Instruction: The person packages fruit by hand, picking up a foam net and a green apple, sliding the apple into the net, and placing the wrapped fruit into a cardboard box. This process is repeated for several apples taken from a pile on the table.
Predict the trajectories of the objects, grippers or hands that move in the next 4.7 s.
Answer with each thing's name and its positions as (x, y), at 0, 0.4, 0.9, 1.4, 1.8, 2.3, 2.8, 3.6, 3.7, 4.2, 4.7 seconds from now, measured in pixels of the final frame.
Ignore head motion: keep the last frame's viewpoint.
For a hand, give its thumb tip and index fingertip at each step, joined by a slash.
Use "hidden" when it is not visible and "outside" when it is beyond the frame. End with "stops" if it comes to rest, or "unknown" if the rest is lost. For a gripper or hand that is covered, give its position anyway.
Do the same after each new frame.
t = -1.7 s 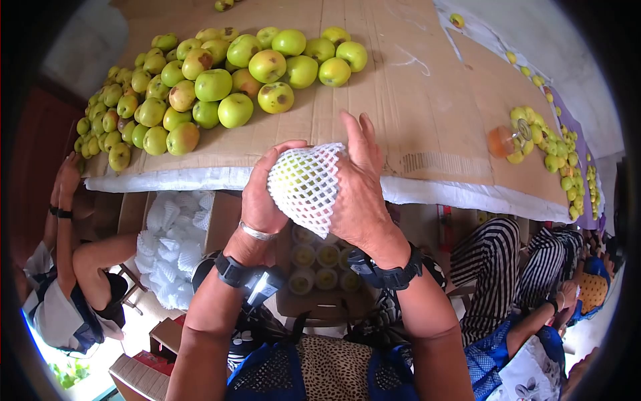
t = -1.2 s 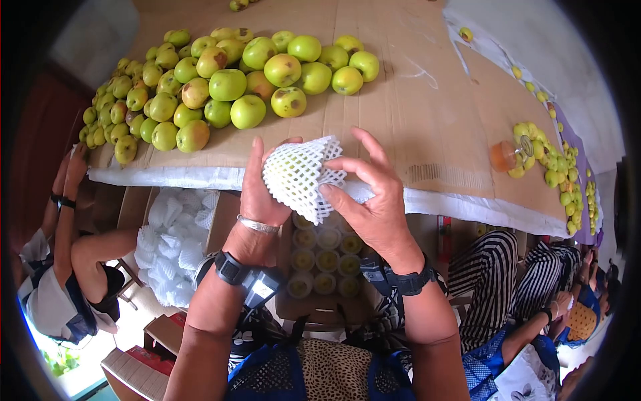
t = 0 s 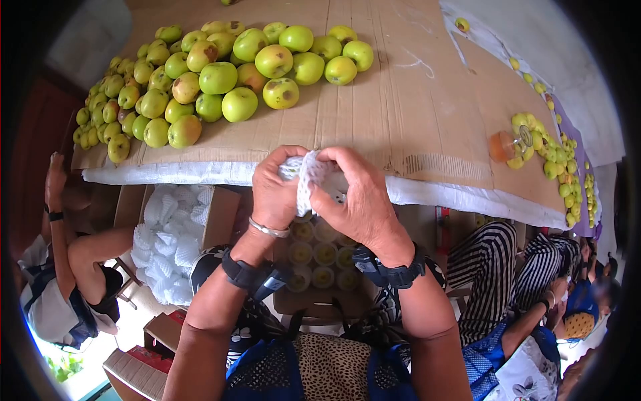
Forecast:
green apple with a brown spot: (306, 180) (304, 184) (305, 185) (304, 187) (309, 193) (306, 185) (286, 172) (292, 161) (291, 162) (264, 156) (272, 152)
white foam net sleeve: (309, 179) (310, 185) (312, 188) (309, 188) (310, 202) (304, 191) (285, 179) (285, 167) (285, 168) (266, 166) (270, 163)
left hand: (313, 168)/(308, 158) (316, 176)/(310, 164) (317, 177)/(310, 165) (304, 165)/(308, 160) (295, 154)/(316, 170) (284, 155)/(306, 152) (254, 149)/(292, 138) (265, 148)/(276, 146) (260, 149)/(281, 142) (225, 148)/(252, 128) (238, 150)/(272, 128)
right hand: (312, 187)/(328, 158) (314, 177)/(323, 161) (316, 169)/(322, 169) (315, 171)/(317, 164) (311, 177)/(309, 160) (319, 165)/(324, 151) (322, 170)/(319, 151) (306, 187)/(305, 180) (301, 194)/(295, 187) (289, 191)/(314, 150) (282, 201)/(309, 143)

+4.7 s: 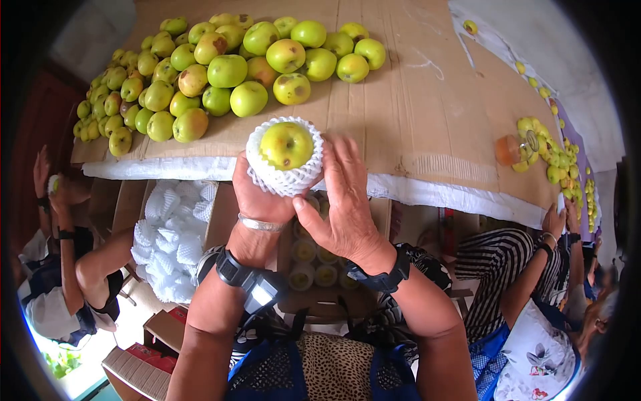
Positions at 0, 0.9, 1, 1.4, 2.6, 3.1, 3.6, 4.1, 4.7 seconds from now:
green apple with a brown spot: (286, 149) (315, 164) (315, 164) (316, 169) (335, 174) (324, 177) (315, 165) (321, 181) (324, 186)
white foam net sleeve: (284, 160) (306, 171) (306, 172) (307, 175) (333, 177) (322, 180) (316, 172) (323, 184) (322, 189)
left hand: (250, 146)/(286, 124) (304, 162)/(299, 134) (300, 159)/(302, 131) (304, 164)/(294, 140) (334, 170)/(346, 152) (326, 177)/(336, 160) (315, 173)/(321, 158) (320, 189)/(333, 174) (305, 169)/(304, 156)
right hand: (297, 200)/(327, 142) (314, 194)/(338, 145) (315, 194)/(338, 148) (311, 199)/(342, 144) (312, 202)/(332, 131) (308, 217)/(330, 130) (322, 186)/(329, 153) (336, 185)/(331, 163) (330, 192)/(317, 171)

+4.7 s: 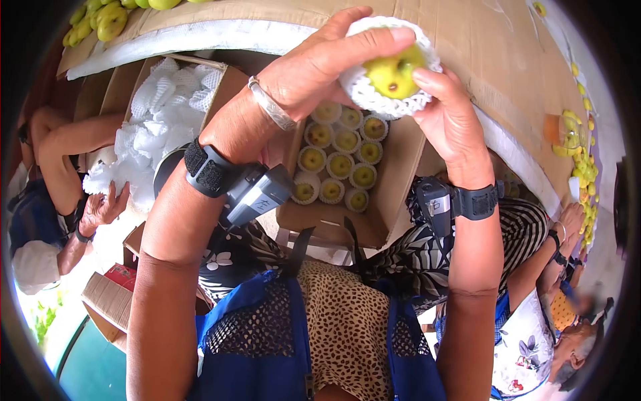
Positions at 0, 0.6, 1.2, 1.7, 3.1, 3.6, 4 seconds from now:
green apple with a brown spot: (394, 68) (364, 135) (355, 118) stops
white foam net sleeve: (391, 72) (363, 138) (355, 119) stops
left hand: (427, 10)/(385, 19) outside outside (294, 1)/outside (324, 9)/(341, 8) outside outside
right hand: (416, 72)/(389, 47) (371, 134)/(373, 135) (356, 119)/(357, 118) (349, 134)/(354, 123) (344, 131)/(365, 115) (309, 174)/(306, 159) (323, 168)/(311, 139)

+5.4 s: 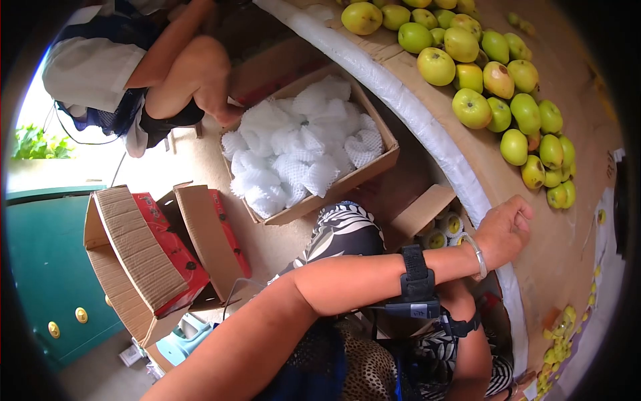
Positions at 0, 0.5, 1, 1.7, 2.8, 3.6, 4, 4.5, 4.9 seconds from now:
white foam net sleeve: hidden hidden hidden hidden (439, 361) (417, 322) (411, 323) (419, 299) (425, 302)
left hand: (524, 236)/(526, 218) (513, 204)/(515, 186) (496, 146)/(497, 130) (312, 176)/(298, 167) (466, 340)/(470, 338) (413, 308)/(423, 303) (417, 310)/(436, 288) (408, 303)/(424, 271) (416, 322)/(431, 279)
right hand: (419, 281)/(420, 262) (414, 292)/(413, 278) (446, 322)/(457, 310) (469, 321)/(480, 304) (442, 365)/(461, 354) (450, 314)/(455, 293) (441, 302)/(436, 288) (443, 310)/(426, 302) (439, 305)/(432, 296)

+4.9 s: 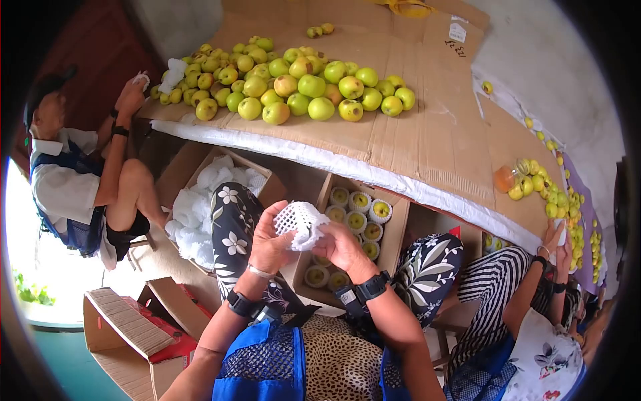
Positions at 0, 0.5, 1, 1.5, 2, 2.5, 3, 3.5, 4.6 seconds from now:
white foam net sleeve: (301, 225) (306, 214) (264, 191) (271, 209) (281, 206) (292, 226) (302, 228) (325, 195) (345, 200)
large green apple: (311, 85) (311, 85) (311, 85) (310, 84) (365, 113) (390, 192) (404, 216) (398, 210) (355, 221)
left hand: (295, 235)/(284, 204) (300, 238)/(292, 211) (245, 207)/(249, 187) (257, 210)/(265, 201) (259, 217)/(265, 202) (270, 218)/(266, 210) (277, 222)/(273, 210) (299, 185)/(296, 174) (339, 237)/(325, 205)
right hand: (322, 225)/(313, 223) (328, 209)/(313, 205) (312, 100)/(325, 98) (294, 87)/(319, 80) (382, 109)/(355, 103) (392, 205)/(413, 166) (432, 205)/(401, 197) (404, 223)/(407, 191) (354, 237)/(363, 206)

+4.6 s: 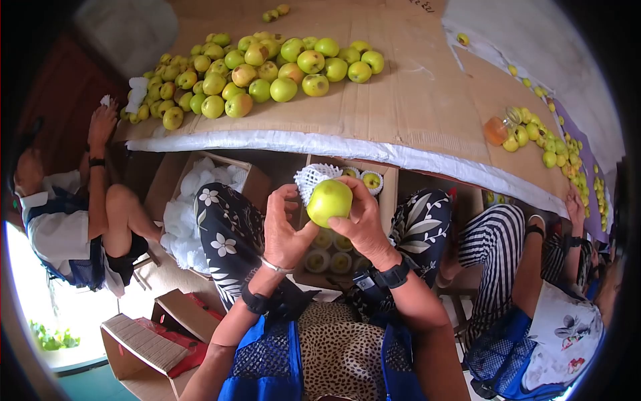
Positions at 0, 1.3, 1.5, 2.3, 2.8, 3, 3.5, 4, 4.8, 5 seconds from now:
white foam net sleeve: (314, 181) (303, 183) (307, 187) (306, 186) (299, 189) (295, 189) (323, 187) (332, 193) (294, 215) (297, 215)
large green apple: (330, 203) (322, 207) (328, 206) (307, 199) (298, 196) (293, 195) (323, 190) (333, 189) (296, 211) (299, 212)
left hand: (317, 221)/(296, 191) (300, 207)/(298, 200) (311, 214)/(310, 209) (312, 215)/(290, 185) (301, 212)/(280, 185) (296, 210)/(275, 182) (306, 215)/(305, 189) (329, 246)/(327, 221) (273, 193)/(293, 182) (277, 196)/(293, 187)
right hand: (328, 221)/(335, 185) (315, 229)/(333, 181) (318, 226)/(336, 176) (335, 205)/(333, 189) (320, 214)/(317, 208) (313, 224)/(323, 193) (312, 215)/(343, 173) (322, 207)/(345, 171) (327, 207)/(337, 187) (341, 203)/(346, 191)

